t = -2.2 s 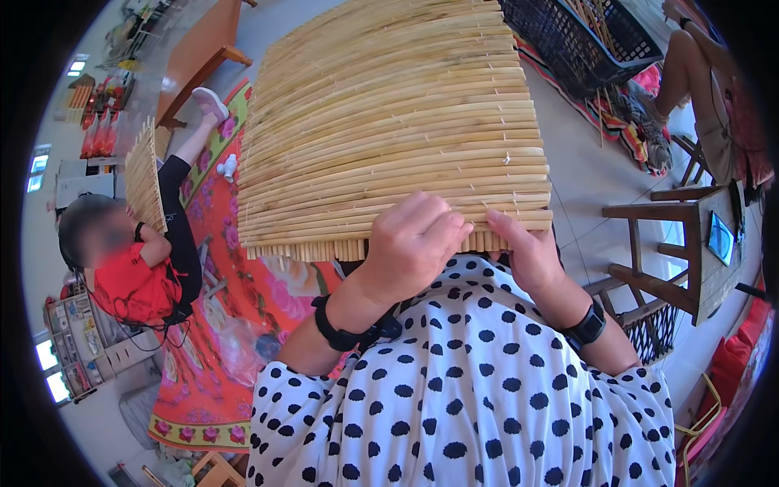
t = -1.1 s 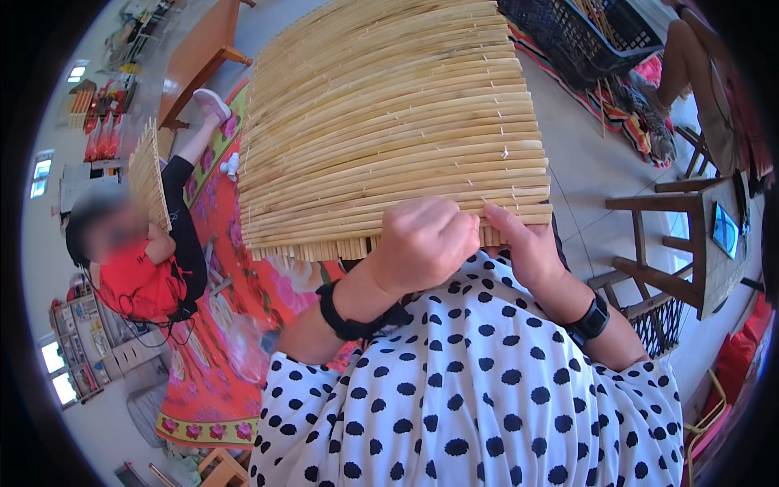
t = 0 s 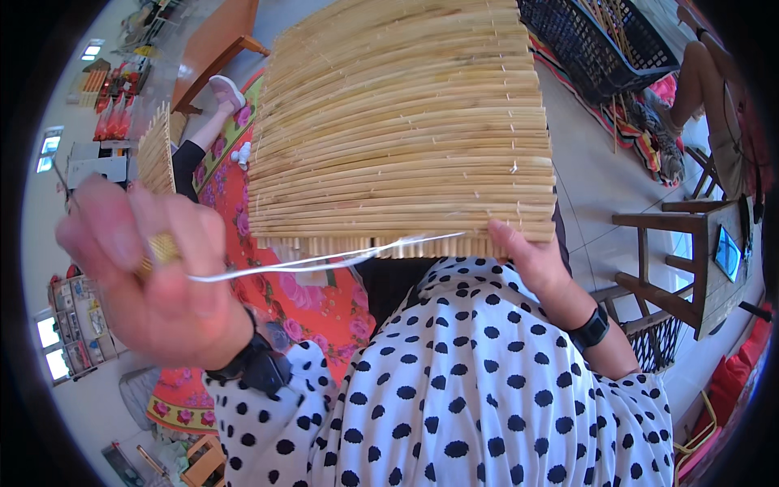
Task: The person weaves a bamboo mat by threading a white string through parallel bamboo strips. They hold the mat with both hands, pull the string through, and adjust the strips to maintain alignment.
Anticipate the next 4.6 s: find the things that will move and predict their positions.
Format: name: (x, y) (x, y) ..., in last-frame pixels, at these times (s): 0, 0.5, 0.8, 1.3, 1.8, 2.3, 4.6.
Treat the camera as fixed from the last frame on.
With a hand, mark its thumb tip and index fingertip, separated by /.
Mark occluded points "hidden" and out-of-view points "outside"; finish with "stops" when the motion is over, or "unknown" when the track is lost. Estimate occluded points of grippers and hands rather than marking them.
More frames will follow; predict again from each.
bamboo strip mat: (404, 131) (409, 130) (402, 121) outside (426, 68) (373, 85) (299, 96)
needle with white string: (292, 264) (335, 192) (309, 212) (241, 157) (286, 119) (240, 134) (301, 204)
left hand: (110, 220)/(141, 244) (184, 169)/(226, 121) (118, 211)/(152, 138) (61, 250)/(75, 163) (201, 142)/(219, 112) (173, 184)/(180, 156) (192, 260)/(197, 241)
right hand: (493, 212)/(493, 206) (497, 215)/(491, 194) (493, 206)/(492, 172) (592, 100)/(587, 79) (489, 25)/(489, 23) (386, 10)/(398, 1) (338, 146)/(352, 106)

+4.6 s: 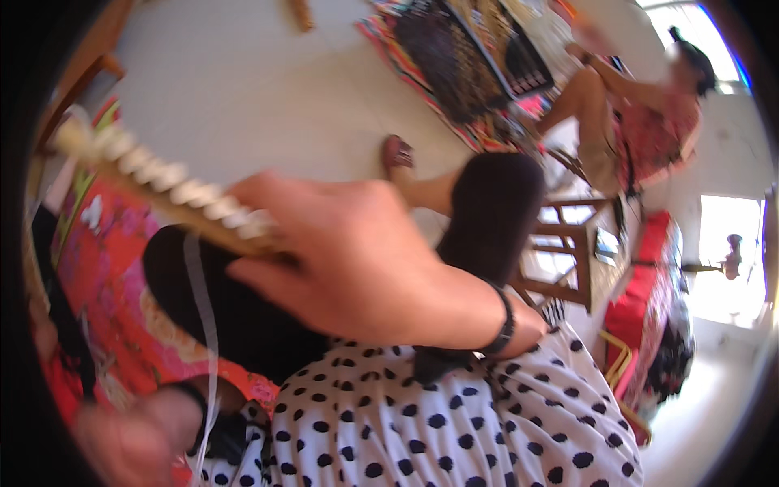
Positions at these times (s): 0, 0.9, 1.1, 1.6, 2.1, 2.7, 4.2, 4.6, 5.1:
bamboo strip mat: (177, 195) (246, 158) (245, 160) (248, 163) (202, 200) (130, 290) (159, 273) stops
needle with white string: (209, 341) (266, 163) (263, 168) (262, 172) (206, 235) (173, 350) hidden hidden hidden
left hand: (140, 465)/(126, 437) (246, 232)/(237, 201) (243, 224)/(234, 201) (239, 244)/(230, 207) (198, 312)/(183, 279) (171, 374)/(158, 361) (167, 363)/(162, 356) stops
right hand: (245, 269)/(256, 209) (337, 174)/(338, 134) (334, 176)/(336, 135) (334, 181)/(337, 140) (277, 234)/(269, 176) (230, 349)/(177, 297) (239, 378)/(156, 305) stops

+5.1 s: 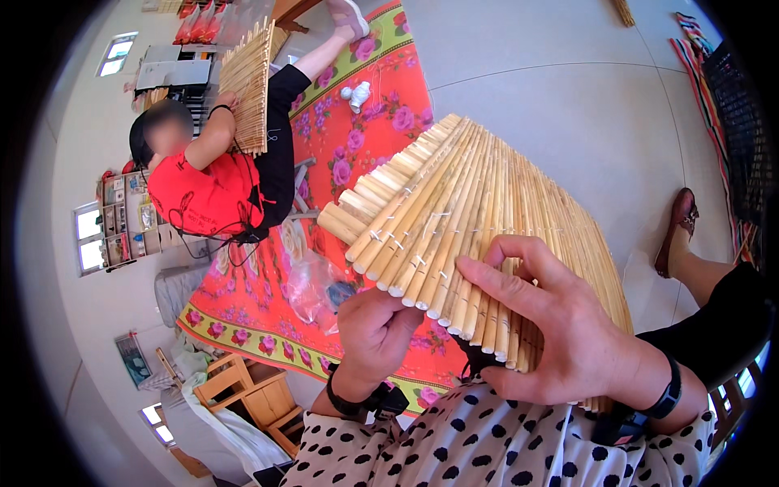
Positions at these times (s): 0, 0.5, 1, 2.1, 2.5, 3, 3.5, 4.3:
bamboo strip mat: (484, 234) (484, 237) (479, 237) (487, 235) (489, 236) (487, 238) (492, 240) (485, 255)
left hand: (420, 304)/(419, 288) (419, 299)/(422, 275) (413, 303)/(409, 301) (432, 278)/(395, 232) (432, 281)/(398, 249) (426, 286)/(395, 246) (419, 291)/(394, 264) (381, 197)/(418, 184)
right hand: (499, 369)/(467, 267) (492, 375)/(461, 271) (501, 367)/(460, 271) (513, 352)/(468, 257) (499, 354)/(468, 259) (510, 350)/(467, 256) (510, 356)/(464, 260) (548, 299)/(504, 258)

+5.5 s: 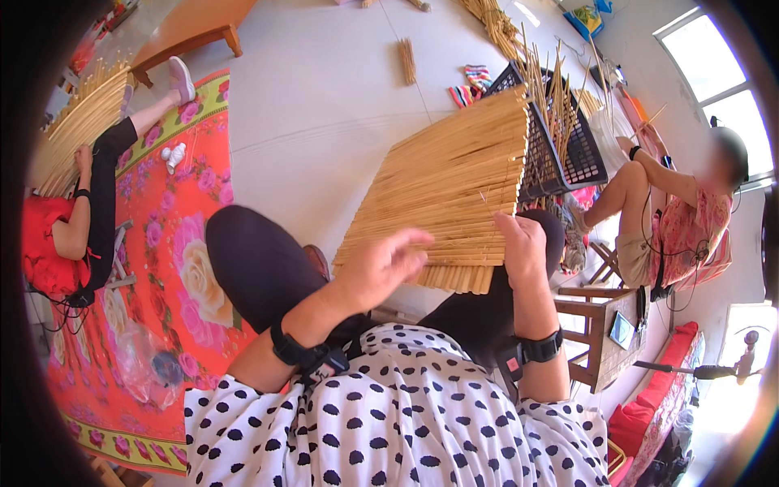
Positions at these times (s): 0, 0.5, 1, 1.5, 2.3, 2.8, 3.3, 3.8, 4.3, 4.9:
bamboo strip mat: (448, 195) (439, 198) (430, 199) (410, 176) (368, 157) (352, 154) (338, 157) (344, 156) (347, 150) (341, 141)
needle with white string: hidden (475, 226) hidden hidden hidden hidden hidden (349, 246) hidden hidden
left hand: (423, 257)/(429, 246) (464, 230)/(462, 229) (319, 149)/(330, 156) (390, 235)/(383, 231) (338, 238)/(332, 233) (342, 242)/(334, 236) (341, 260)/(326, 255) (357, 235)/(339, 246) (355, 252)/(349, 243) (363, 240)/(354, 247)
right hand: (497, 215)/(491, 230) (485, 220)/(487, 254) (476, 215)/(481, 251) (413, 238)/(431, 263) (366, 258)/(389, 274) (373, 260)/(397, 265) (369, 261)/(393, 271) (381, 256)/(401, 263) (380, 260)/(403, 266) (377, 233)/(403, 249)

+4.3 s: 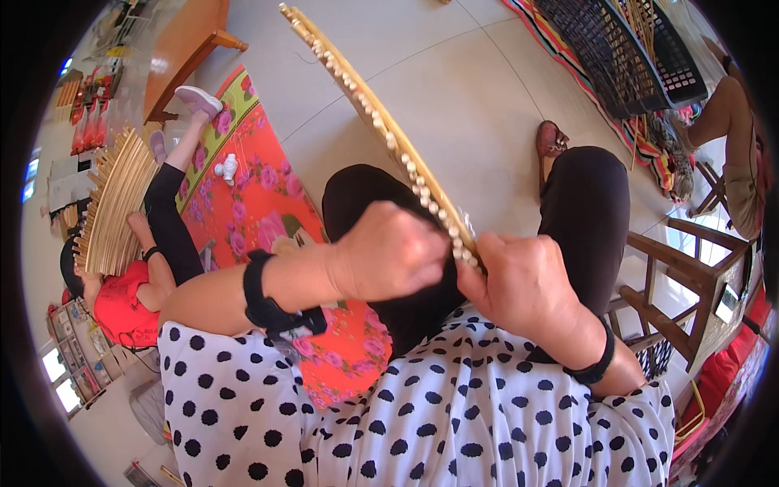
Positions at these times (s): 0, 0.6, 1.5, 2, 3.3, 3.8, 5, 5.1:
bamboo strip mat: (387, 136) (376, 127) (425, 145) (455, 88) (386, 180) (385, 167) (385, 180) (397, 183)
left hand: (432, 262)/(422, 253) (438, 251)/(430, 256) (474, 253)/(446, 193) (444, 228)/(459, 198) (544, 294)/(553, 280) (552, 275)/(548, 269) (553, 302)/(547, 302) (556, 293)/(554, 291)
right hand: (462, 271)/(491, 273) (454, 240)/(489, 251) (515, 159)/(541, 172) (641, 178)/(634, 212) (563, 253)/(568, 243) (561, 248)/(569, 216) (562, 263)/(568, 226) (564, 260)/(569, 221)

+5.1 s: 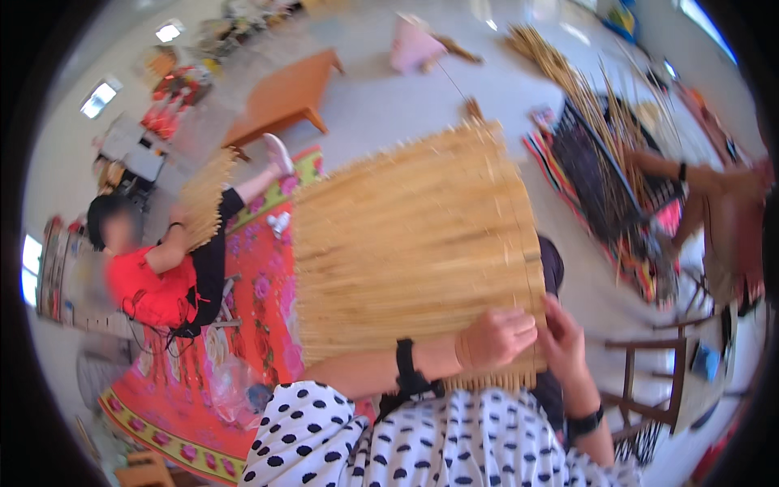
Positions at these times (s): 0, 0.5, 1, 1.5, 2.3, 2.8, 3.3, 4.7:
bamboo strip mat: (420, 258) (437, 259) (441, 258) (437, 259) (434, 259) (405, 244) (418, 222) (483, 250)
needle with white string: hidden hidden hidden hidden (525, 330) (510, 324) (466, 363) (438, 295)
left hand: (525, 344)/(522, 340) (516, 338)/(517, 335) (518, 339)/(515, 336) (520, 336)/(519, 334) (529, 299)/(528, 302) (491, 301)/(495, 295) (454, 307)/(462, 296) (402, 258)/(412, 259)
right hand: (536, 331)/(542, 301) (528, 325)/(532, 294) (528, 327)/(532, 296) (527, 327)/(532, 296) (529, 325)/(537, 302) (513, 316)/(524, 316) (527, 310)/(522, 308) (534, 294)/(538, 278)

